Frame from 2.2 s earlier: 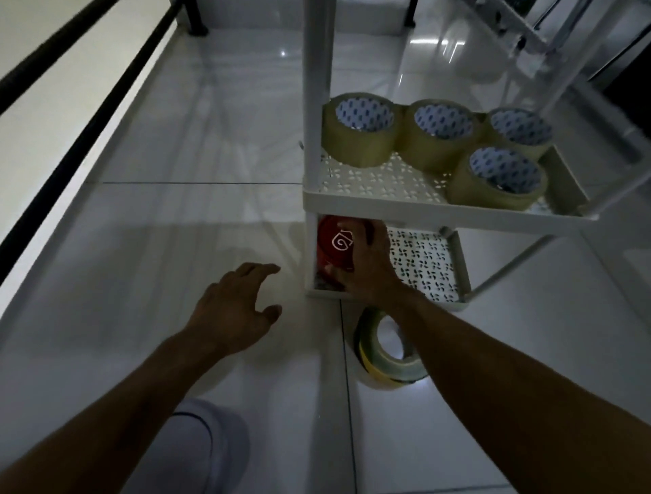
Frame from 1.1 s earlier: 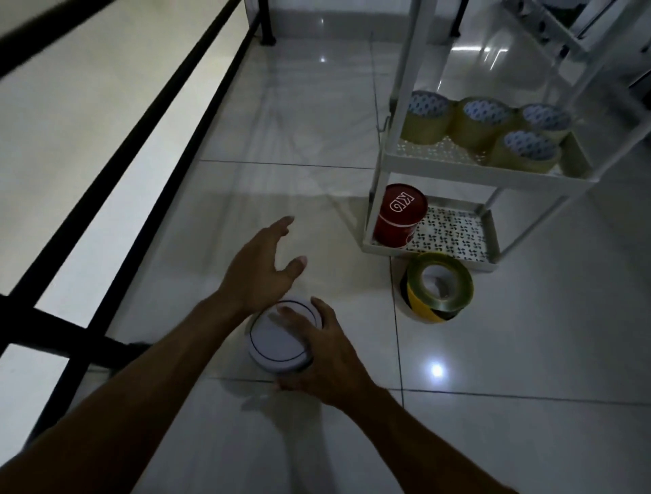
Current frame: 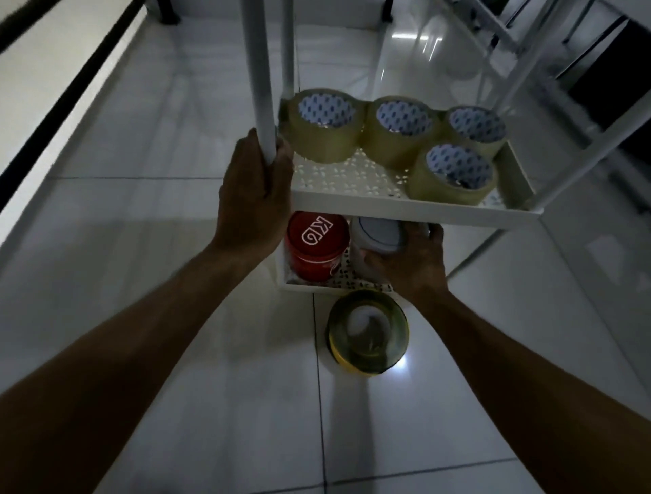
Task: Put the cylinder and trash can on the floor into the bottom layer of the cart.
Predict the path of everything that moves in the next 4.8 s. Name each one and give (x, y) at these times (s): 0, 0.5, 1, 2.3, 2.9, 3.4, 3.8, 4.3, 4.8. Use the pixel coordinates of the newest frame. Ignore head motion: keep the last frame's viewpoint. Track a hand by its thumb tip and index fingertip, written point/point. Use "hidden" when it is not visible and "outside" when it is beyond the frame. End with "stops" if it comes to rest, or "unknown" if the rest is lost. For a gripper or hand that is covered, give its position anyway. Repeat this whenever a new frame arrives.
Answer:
small gray trash can: (378, 244) (380, 249) (386, 258) (386, 258) (386, 258) (371, 242) (366, 244) (370, 246) (377, 245)
yellow and black tape roll: (367, 332) (367, 332) (365, 331) (435, 276) (418, 256) (430, 259) stops
left hand: (284, 150)/(280, 155) (289, 151)/(283, 148) (285, 167)/(284, 162) (286, 166)/(288, 167) (284, 170)/(286, 170) (284, 169)/(289, 164) (283, 169)/(289, 166) (285, 173)/(285, 157) (262, 357)/(219, 257)
right hand: (362, 252)/(403, 204) (365, 270)/(415, 213) (352, 380)/(357, 328) (444, 264)/(460, 240) (410, 260)/(423, 222) (377, 257)/(393, 201) (383, 229)/(382, 214) (373, 277)/(387, 222) (376, 393)/(429, 289)

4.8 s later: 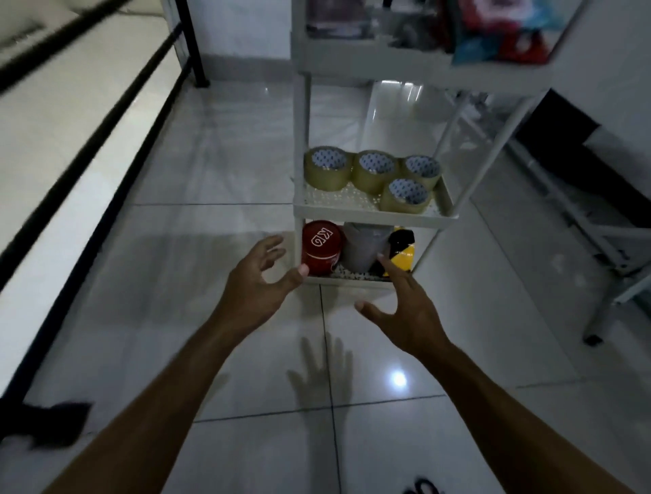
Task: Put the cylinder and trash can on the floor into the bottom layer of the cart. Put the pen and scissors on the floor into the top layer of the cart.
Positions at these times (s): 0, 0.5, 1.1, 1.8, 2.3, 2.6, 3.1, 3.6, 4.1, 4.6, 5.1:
scissors with black and orange handles: hidden outside outside (426, 491) (419, 458) (410, 449) stops
small bunch of black pens: hidden outside outside outside outside outside outside outside outside (533, 368) outside
left hand: (308, 267)/(283, 234) outside/(250, 423) outside outside outside outside outside outside outside (555, 373)/(511, 385) outside
right hand: (358, 302)/(385, 254) outside/(474, 401) outside outside outside outside outside outside outside (584, 419)/(603, 453) outside

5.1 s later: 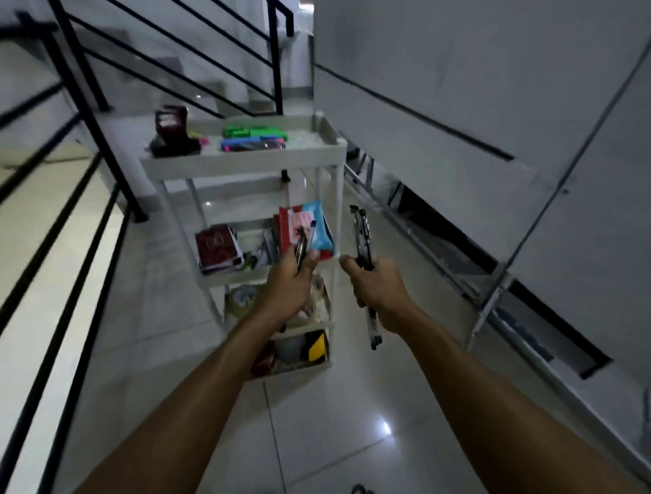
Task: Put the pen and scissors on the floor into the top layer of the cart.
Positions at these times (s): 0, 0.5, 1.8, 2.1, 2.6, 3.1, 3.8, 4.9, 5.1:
bunch of black pens: (365, 273) (387, 90) (335, 71) (348, 88) (325, 105) (316, 102) (310, 143) (317, 150) (319, 147)
small bunch of black pens: (302, 250) (293, 74) (299, 128) (307, 137) (302, 144) stops
left hand: (317, 248)/(318, 244) (297, 51)/(301, 70) (308, 110)/(297, 108) (312, 131)/(306, 124) (299, 70)/(299, 80) (303, 36)/(308, 46) (279, 101)/(270, 83) (279, 99)/(276, 87) (285, 103)/(282, 90)
right hand: (341, 257)/(346, 272) (356, 71)/(359, 94) (316, 58)/(325, 84) (331, 81)/(338, 98) (305, 98)/(309, 112) (294, 97)/(299, 110) (306, 130)/(318, 123) (304, 135)/(304, 128) (307, 123)/(305, 124)

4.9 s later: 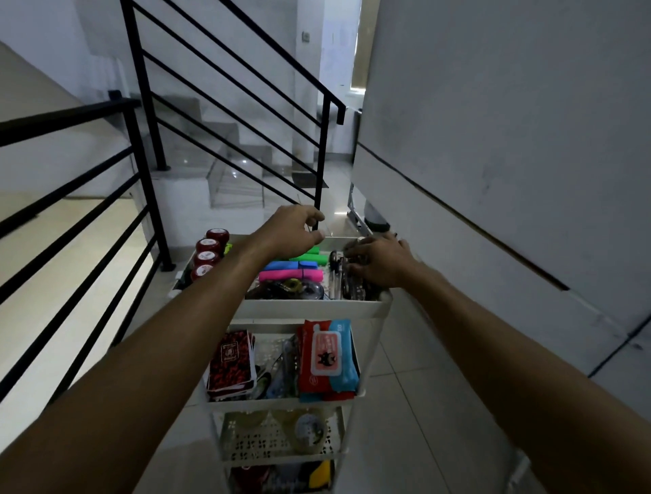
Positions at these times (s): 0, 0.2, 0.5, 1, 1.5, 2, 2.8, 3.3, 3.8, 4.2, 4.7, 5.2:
scissors with black and orange handles: hidden hidden hidden hidden outside outside outside outside outside outside (307, 398) (263, 376)
clear pen with black grip: hidden hidden hidden hidden hidden outside outside outside outside outside (264, 403) (207, 395)
left hand: (324, 232)/(322, 215) (330, 238)/(329, 220) (340, 259)/(335, 233) (349, 387)/(329, 330) outside outside outside outside outside outside (258, 415)/(253, 420) (208, 404)/(205, 402)
right hand: (344, 262)/(344, 250) (349, 254)/(346, 249) (359, 262)/(363, 236) (407, 365)/(429, 305) outside outside outside outside outside outside (304, 419)/(316, 393) (261, 379)/(275, 362)

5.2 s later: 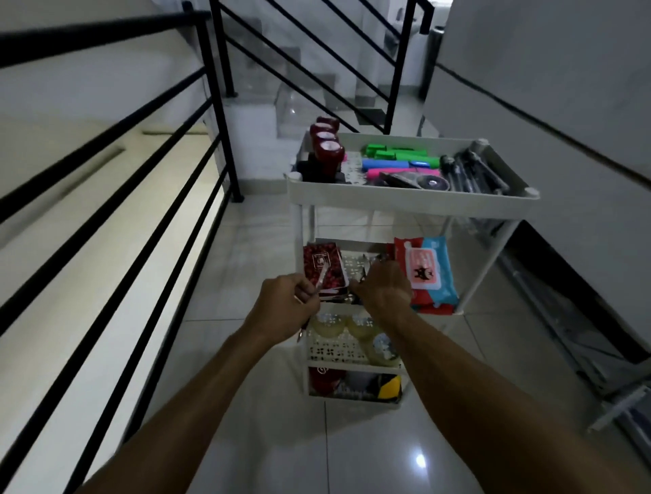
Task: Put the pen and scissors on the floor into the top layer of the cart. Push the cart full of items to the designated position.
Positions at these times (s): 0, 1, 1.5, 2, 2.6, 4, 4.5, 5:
clear pen with black grip: (316, 288) (407, 257) (484, 154) hidden hidden hidden hidden hidden
left hand: (316, 298)/(312, 296) (398, 247)/(387, 258) (371, 190)/(362, 200) (331, 241)/(289, 195) (319, 229)/(324, 216) (310, 279)/(309, 274) (311, 287)/(300, 276) (323, 283)/(313, 273)
right hand: (356, 287)/(369, 273) (417, 291)/(405, 266) (481, 152)/(491, 153) (447, 249)/(543, 188) (472, 221)/(477, 219) (443, 294)/(446, 288) (430, 282)/(444, 275) (442, 303)/(464, 285)

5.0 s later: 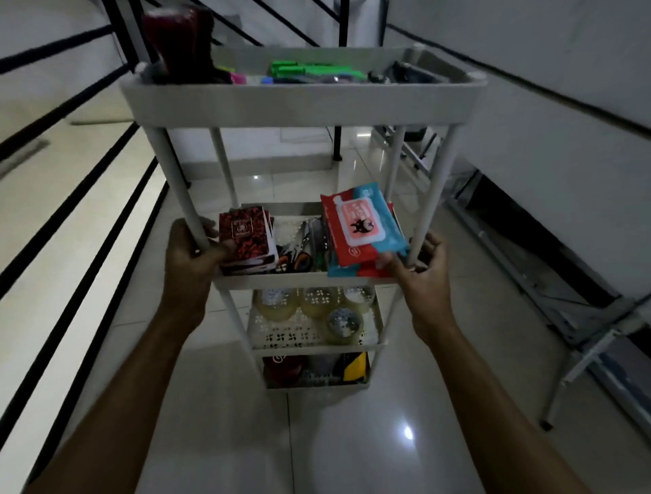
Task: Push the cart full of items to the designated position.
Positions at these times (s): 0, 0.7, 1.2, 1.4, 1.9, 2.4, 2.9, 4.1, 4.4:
white four-tier cart: (313, 260) (312, 270) (313, 271) (314, 268) (313, 277) (314, 278) (311, 291) (314, 280) (314, 280)
left hand: (231, 245)/(214, 232) (257, 304)/(242, 294) (254, 302)/(245, 309) (258, 325)/(248, 330) (259, 333)/(247, 341) (267, 356)/(241, 336) (273, 358)/(272, 346) (266, 369)/(243, 343) (264, 378)/(240, 342)
right hand: (385, 254)/(413, 232) (364, 290)/(383, 290) (375, 295)/(385, 304) (374, 314)/(381, 321) (371, 321)/(382, 329) (351, 360)/(380, 336) (359, 354)/(363, 344) (360, 371)/(380, 349) (354, 382)/(368, 353)

